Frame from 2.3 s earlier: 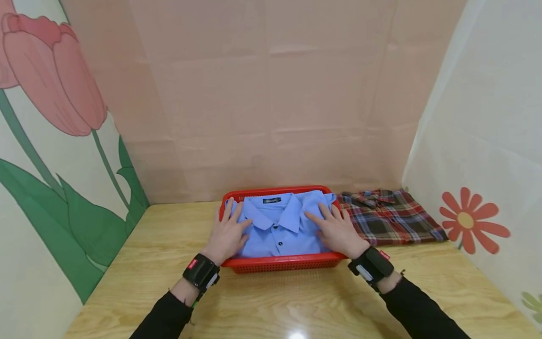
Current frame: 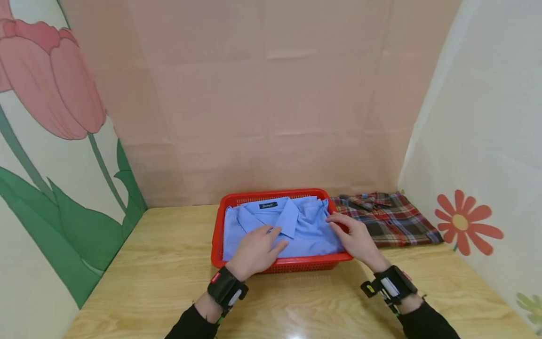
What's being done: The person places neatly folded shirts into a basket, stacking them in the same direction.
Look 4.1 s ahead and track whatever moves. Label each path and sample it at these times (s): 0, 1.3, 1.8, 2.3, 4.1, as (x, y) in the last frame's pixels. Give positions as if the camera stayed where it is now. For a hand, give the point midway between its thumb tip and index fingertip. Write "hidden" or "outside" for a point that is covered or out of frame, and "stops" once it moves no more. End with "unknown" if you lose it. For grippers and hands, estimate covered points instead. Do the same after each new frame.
left hand: (299, 237) (363, 244) (381, 250) (405, 271) (382, 254)
right hand: (343, 222) (373, 216) (401, 226) (420, 232) (445, 234)

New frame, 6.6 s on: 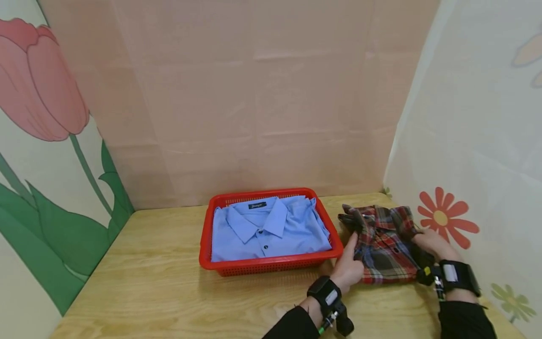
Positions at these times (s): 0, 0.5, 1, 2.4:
folded red plaid shirt: (384, 243) (386, 229) (381, 212) (348, 203)
left hand: (374, 249) (383, 234) (379, 219) (332, 197)

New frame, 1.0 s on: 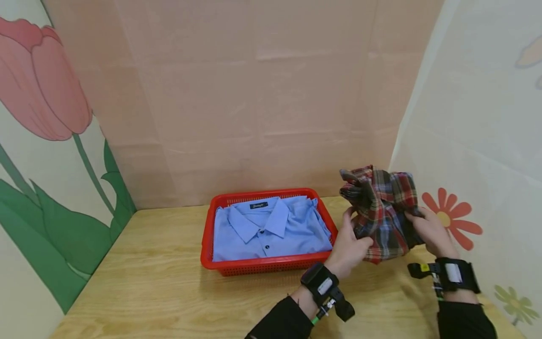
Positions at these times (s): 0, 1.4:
folded red plaid shirt: (383, 213) (350, 203)
left hand: (381, 220) (333, 198)
right hand: (418, 212) (396, 200)

